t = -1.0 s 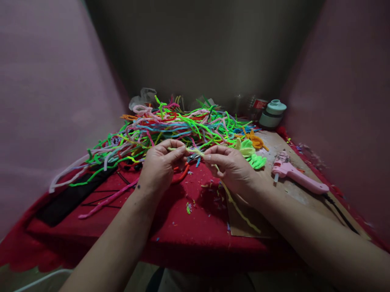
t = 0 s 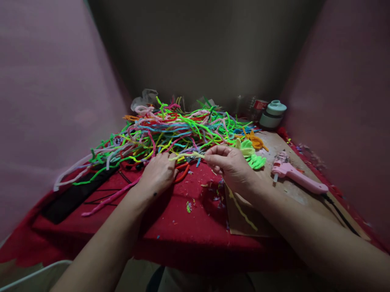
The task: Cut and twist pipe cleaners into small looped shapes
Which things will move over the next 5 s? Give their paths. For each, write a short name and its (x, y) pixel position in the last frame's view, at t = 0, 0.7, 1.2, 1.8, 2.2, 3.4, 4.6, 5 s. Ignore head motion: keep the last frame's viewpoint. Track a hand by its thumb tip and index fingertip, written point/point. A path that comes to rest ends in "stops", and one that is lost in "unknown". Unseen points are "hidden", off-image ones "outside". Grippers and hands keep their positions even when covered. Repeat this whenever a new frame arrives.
pale yellow pipe cleaner: (216, 166) (217, 165) (217, 164) (217, 171) (217, 171) (219, 171) (213, 181) (213, 182)
scissors with red and yellow handles: (172, 162) (159, 156) (172, 169) (172, 171) (171, 172) (163, 160) (175, 160) (170, 158)
right hand: (205, 158)/(207, 159) (204, 157)/(206, 159) (205, 157)/(207, 157) (206, 161)/(210, 160) (205, 163)/(212, 163) (207, 160)/(211, 159) (195, 171)/(201, 177) (195, 173)/(198, 177)

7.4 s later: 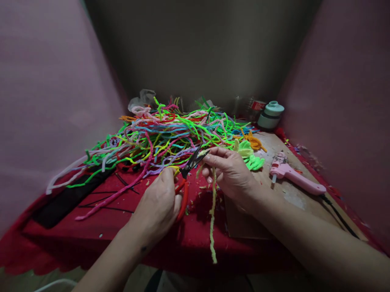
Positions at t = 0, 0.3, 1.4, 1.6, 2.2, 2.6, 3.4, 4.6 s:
pale yellow pipe cleaner: (214, 180) (214, 181) (214, 185) (212, 189) (212, 193) (211, 195) (216, 189) (215, 191)
scissors with red and yellow handles: (183, 176) (184, 175) (179, 174) (174, 169) (180, 162) (176, 159) (181, 181) (174, 183)
left hand: (174, 191)/(178, 180) (175, 192)/(179, 181) (174, 188)/(175, 183) (183, 181)/(177, 176) (203, 172)/(187, 166) (198, 169)/(184, 167) (170, 198)/(172, 193) (158, 196)/(163, 199)
right hand: (203, 156)/(207, 155) (200, 159)/(205, 159) (201, 161)/(201, 157) (201, 157)/(201, 156) (198, 160)/(201, 165) (194, 166)/(193, 167) (202, 164)/(210, 169) (199, 168)/(203, 169)

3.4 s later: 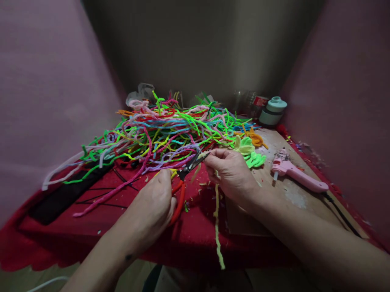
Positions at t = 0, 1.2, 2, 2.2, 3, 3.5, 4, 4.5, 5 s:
pale yellow pipe cleaner: (217, 187) (216, 188) (218, 189) (218, 189) (217, 189) (217, 188) (216, 191) (215, 187) (193, 161)
scissors with red and yellow handles: (180, 178) (174, 180) (171, 178) (171, 178) (165, 169) (182, 176) stops
left hand: (169, 195)/(172, 190) (157, 193)/(162, 196) (156, 187)/(162, 186) (157, 186)/(163, 188) (156, 182)/(157, 180) (182, 177)/(179, 175) (188, 148)/(192, 157) (189, 140)/(193, 144) (175, 121)/(176, 114)
right hand: (203, 160)/(211, 166) (199, 164)/(204, 166) (200, 167)/(210, 169) (200, 167)/(209, 170) (197, 161)/(201, 163) (200, 154)/(207, 163) (196, 161)/(203, 169) (197, 161)/(194, 165) (195, 166)/(190, 170)

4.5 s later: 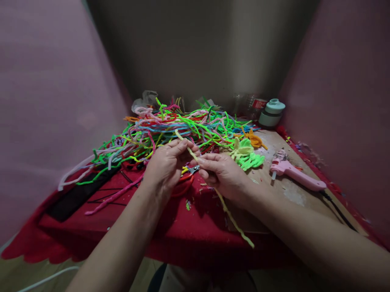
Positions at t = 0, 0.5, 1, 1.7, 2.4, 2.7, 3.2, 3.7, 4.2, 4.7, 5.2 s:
pale yellow pipe cleaner: (213, 185) (193, 162) (182, 155) (179, 146) (186, 140) (197, 141) (192, 128) (190, 132) (184, 140) (184, 132) (180, 129)
scissors with red and yellow handles: (184, 178) (184, 178) (184, 178) (184, 178) (184, 178) (184, 176) (185, 175) (169, 164) (181, 155) (177, 153) (178, 154)
left hand: (189, 142)/(192, 146) (176, 124)/(177, 119) (163, 122)/(164, 121) (162, 122)/(162, 119) (191, 141)/(190, 150) (188, 173)/(185, 177) (177, 176)/(180, 177) (175, 172)/(173, 164) (197, 163)/(187, 152) (196, 161)/(184, 151) (197, 161)/(183, 149)
right hand: (197, 161)/(193, 165) (195, 166)/(191, 170) (193, 172)/(192, 175) (191, 173)/(195, 177) (196, 163)/(196, 164) (202, 156)/(201, 157) (204, 152)/(203, 153) (199, 158)/(200, 158) (193, 164)/(199, 171) (192, 165)/(195, 172) (190, 168)/(190, 167)

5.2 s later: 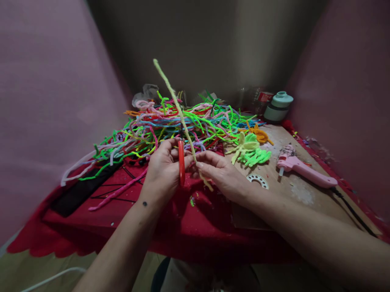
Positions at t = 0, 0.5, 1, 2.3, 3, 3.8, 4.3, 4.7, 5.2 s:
pale yellow pipe cleaner: (184, 123) (218, 138) (218, 141) (214, 148) (220, 141) (212, 152) (208, 151) (204, 147) (200, 148)
scissors with red and yellow handles: (182, 149) (180, 158) (185, 178) (180, 172) (184, 170) stops
left hand: (202, 157)/(187, 145) (197, 163)/(187, 158) (179, 189)/(187, 176) (176, 174)/(176, 174) (205, 161)/(214, 160) (184, 122)/(184, 121) (198, 112)/(194, 121) (197, 118)/(199, 124) (190, 120)/(194, 126)
right hand: (195, 164)/(194, 163) (205, 153)/(207, 154) (205, 158)/(210, 154) (207, 159)/(211, 158) (215, 143)/(219, 145) (214, 146)/(209, 144) (209, 147)/(211, 154) (211, 148)/(210, 151) (206, 153)/(206, 156)

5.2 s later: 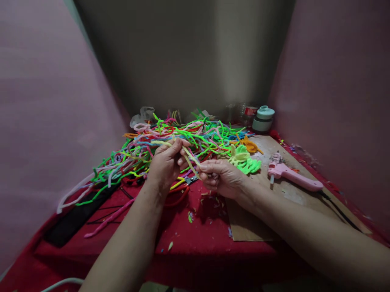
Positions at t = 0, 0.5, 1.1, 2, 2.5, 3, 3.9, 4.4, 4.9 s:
pale yellow pipe cleaner: (194, 165) (191, 160) (185, 164) (190, 148) (188, 149) (186, 147) (190, 150) (193, 152) (197, 153)
left hand: (183, 140)/(187, 145) (180, 136)/(185, 145) (179, 136)/(183, 147) (201, 156)/(202, 158) (196, 151)/(200, 152) (195, 148)/(198, 151) (199, 152)/(192, 159) (200, 152)/(195, 158) (200, 154)/(197, 160)
right hand: (200, 169)/(199, 171) (199, 168)/(201, 166) (192, 179)/(193, 187) (201, 162)/(198, 171) (200, 166)/(198, 174) (201, 161)/(198, 171) (200, 167)/(201, 174) (199, 168)/(200, 172) (202, 165)/(204, 170)

